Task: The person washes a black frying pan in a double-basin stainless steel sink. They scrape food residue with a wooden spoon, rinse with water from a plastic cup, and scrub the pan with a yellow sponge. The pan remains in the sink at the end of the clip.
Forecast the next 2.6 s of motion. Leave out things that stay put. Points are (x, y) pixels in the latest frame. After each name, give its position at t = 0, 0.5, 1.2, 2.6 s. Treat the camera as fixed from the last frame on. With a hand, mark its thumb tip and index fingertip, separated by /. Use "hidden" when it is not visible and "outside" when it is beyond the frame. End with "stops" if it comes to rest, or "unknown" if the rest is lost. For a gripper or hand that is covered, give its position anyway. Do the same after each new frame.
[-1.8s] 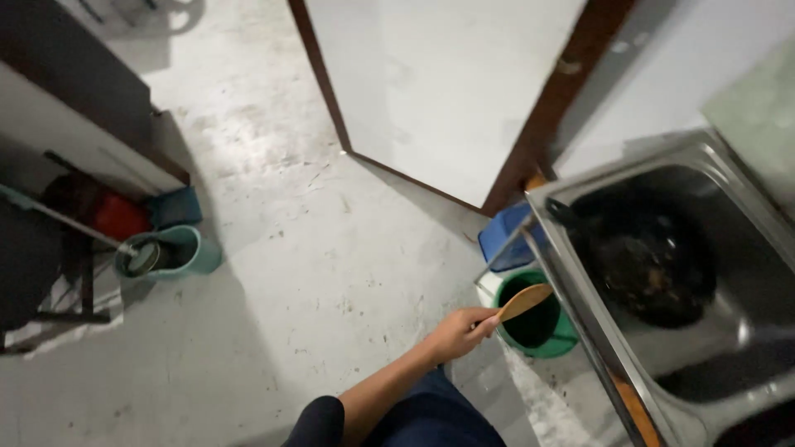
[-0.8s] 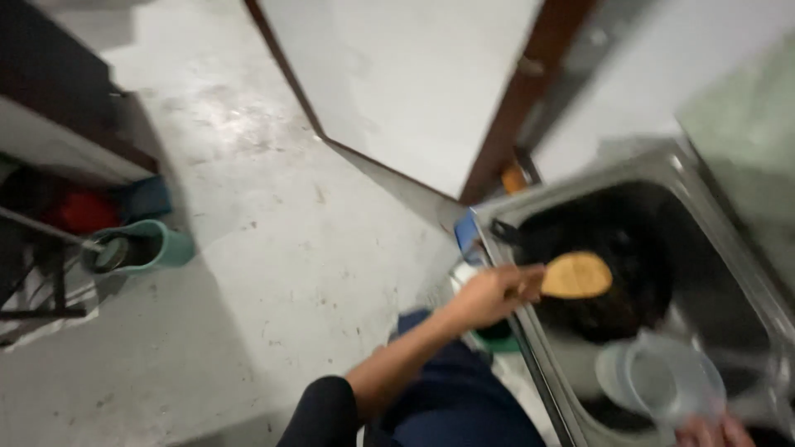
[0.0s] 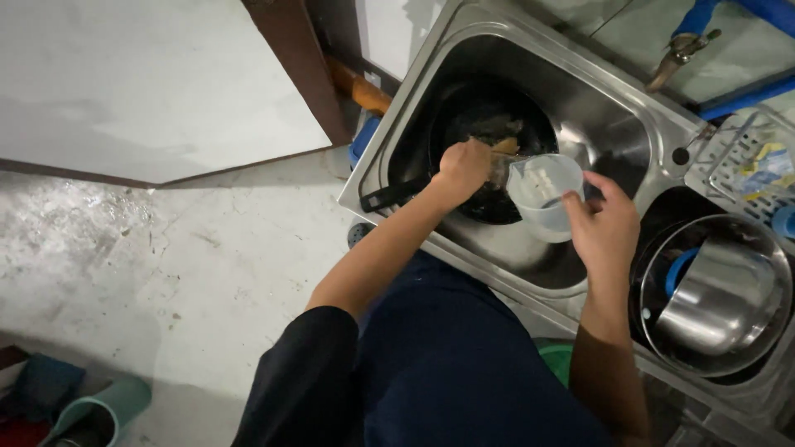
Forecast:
wooden spoon: (489, 153) (453, 173) (418, 165) (423, 126)
clear plastic measuring cup: (547, 195) (536, 215) (555, 207) (613, 235)
black frying pan: (493, 151) (493, 151) (496, 133) (531, 109)
left hand: (481, 160)/(479, 158) (453, 177)/(452, 176) (425, 179)/(409, 166) (422, 135)/(411, 123)
right hand: (566, 195)/(583, 175) (535, 209)/(560, 192) (552, 212)/(572, 189) (615, 235)/(647, 225)

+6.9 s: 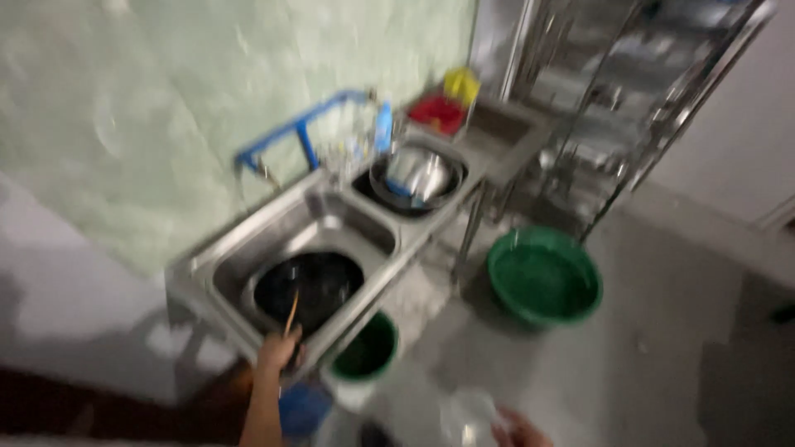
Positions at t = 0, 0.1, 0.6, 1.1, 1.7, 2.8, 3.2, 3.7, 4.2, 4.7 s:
wooden spoon: (291, 318) (293, 349) outside (338, 345) (432, 261) (425, 234) (427, 210) (387, 276) (380, 287) (351, 319)
clear plastic measuring cup: (470, 420) (480, 436) (492, 389) (505, 305) (542, 235) (501, 184) (463, 183) (486, 168) (426, 192) (554, 211)
left hand: (299, 327)/(297, 351) (299, 354)/(293, 379) outside (348, 356)/(337, 352) (441, 264)/(433, 267) (437, 238)/(433, 240) (434, 214)/(425, 215) (394, 276)/(387, 277) (382, 286)/(380, 290) (357, 316)/(351, 323)
right hand: (501, 430)/(506, 416) (506, 436)/(511, 418) (511, 373)/(512, 361) (524, 302)/(530, 299) (559, 244)/(554, 238) (517, 175)/(516, 171) (473, 180)/(465, 169) (491, 164)/(487, 156) (434, 193)/(426, 186) (565, 208)/(570, 207)

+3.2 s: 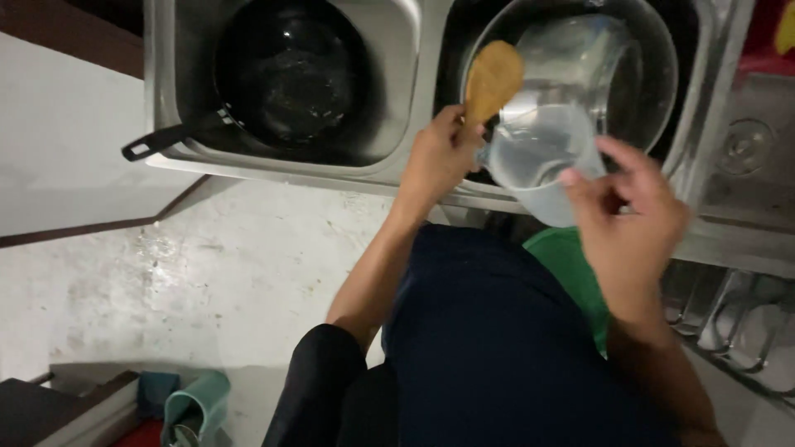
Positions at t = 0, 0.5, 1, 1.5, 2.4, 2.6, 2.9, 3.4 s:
wooden spoon: (481, 106) (336, 117) (328, 115) (284, 104) (705, 232) outside outside (682, 315)
clear plastic measuring cup: (547, 161) (681, 178) (467, 89) (649, 326) (740, 311) (740, 311) hidden hidden
left hand: (473, 126)/(471, 109) (342, 128)/(340, 116) (327, 118)/(329, 117) (290, 110)/(284, 106) (685, 255)/(686, 245) (699, 269)/(699, 240) (602, 266)/(601, 253) (717, 350)/(721, 347)
right hand: (566, 180)/(596, 145) (698, 186)/(731, 163) (467, 112)/(480, 80) (667, 344)/(679, 350) (706, 312)/(710, 269) outside outside (657, 342)/(672, 334)

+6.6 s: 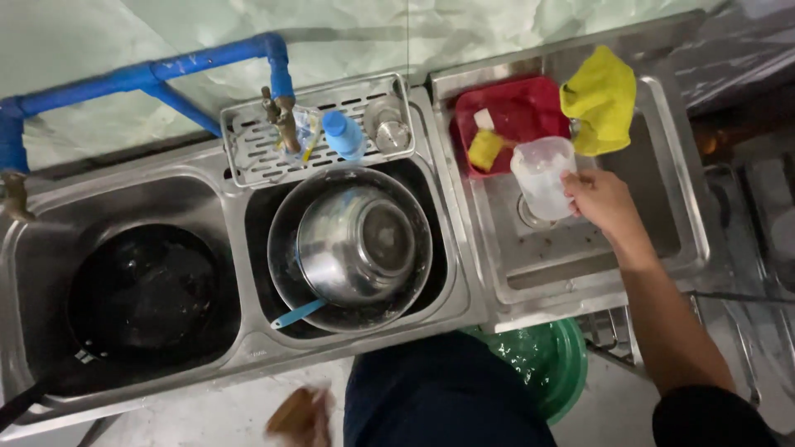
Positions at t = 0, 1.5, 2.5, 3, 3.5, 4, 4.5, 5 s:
wooden spoon: (296, 416) (492, 118) (482, 241) (453, 279) (248, 305) (212, 287) stops
clear plastic measuring cup: (545, 178) (542, 123) (514, 377) (514, 377) (514, 377) (514, 377) hidden hidden
yellow sponge: (484, 150) (484, 150) (484, 150) (484, 150) (484, 150) (505, 134) (494, 112) (501, 99)
left hand: (333, 382)/(334, 371) (481, 132)/(479, 126) (479, 256)/(475, 250) (454, 298)/(449, 282) (253, 320)/(247, 301) (213, 340)/(203, 317) (205, 368)/(194, 355) (223, 382)/(212, 371)
right hand: (564, 175)/(567, 195) (538, 98)/(560, 100) (573, 376)/(580, 373) (473, 331)/(470, 309) (469, 182)/(470, 169) (478, 125)/(487, 114) (476, 126)/(473, 122) (492, 90)/(490, 98)

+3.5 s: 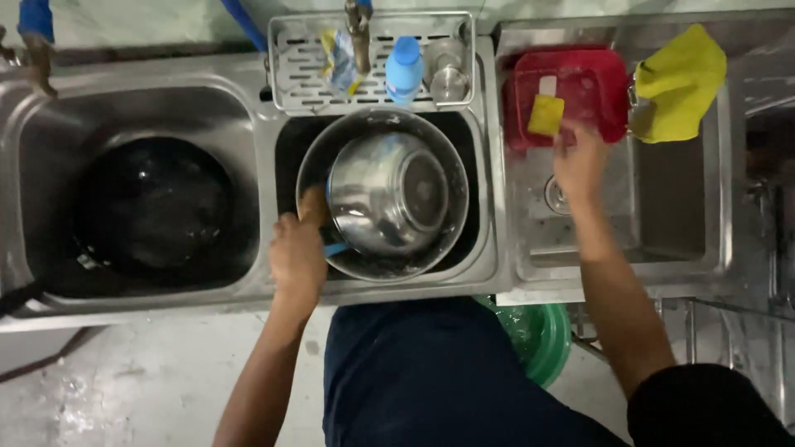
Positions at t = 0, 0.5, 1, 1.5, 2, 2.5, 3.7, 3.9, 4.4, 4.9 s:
wooden spoon: (309, 217) (302, 199) stops
yellow sponge: (545, 115) (574, 98) (564, 74) (571, 64) (555, 56) (544, 85) (569, 91) (559, 70) (538, 82) (542, 87)
left hand: (309, 234)/(304, 213) (279, 243)/(270, 217) (268, 270)/(256, 254) (280, 287)/(268, 275) (267, 286)/(259, 275) (261, 278)/(254, 267) (262, 264)/(258, 254) stops
right hand: (559, 137)/(565, 123) (571, 80)/(584, 70) (559, 83)/(556, 78) (584, 47)/(580, 56) (548, 62)/(550, 65) (537, 89)/(535, 86) (560, 89)/(566, 83) (547, 82)/(556, 73) (529, 81)/(526, 76) (528, 87)/(535, 88)

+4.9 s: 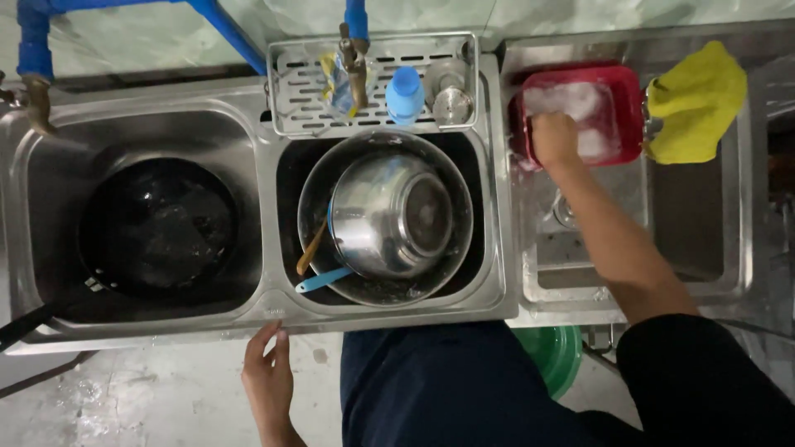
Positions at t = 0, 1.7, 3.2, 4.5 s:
black frying pan: (159, 227) (159, 227) (169, 237) (153, 279)
yellow sponge: (547, 123) (300, 238) (168, 246) (112, 266)
left hand: (281, 331)/(277, 322) (45, 380)/(32, 377) (66, 362)/(65, 373) (59, 402)/(60, 401)
right hand: (536, 129)/(543, 129) (302, 250)/(294, 237) (151, 280)/(175, 260) (110, 293)/(104, 275)

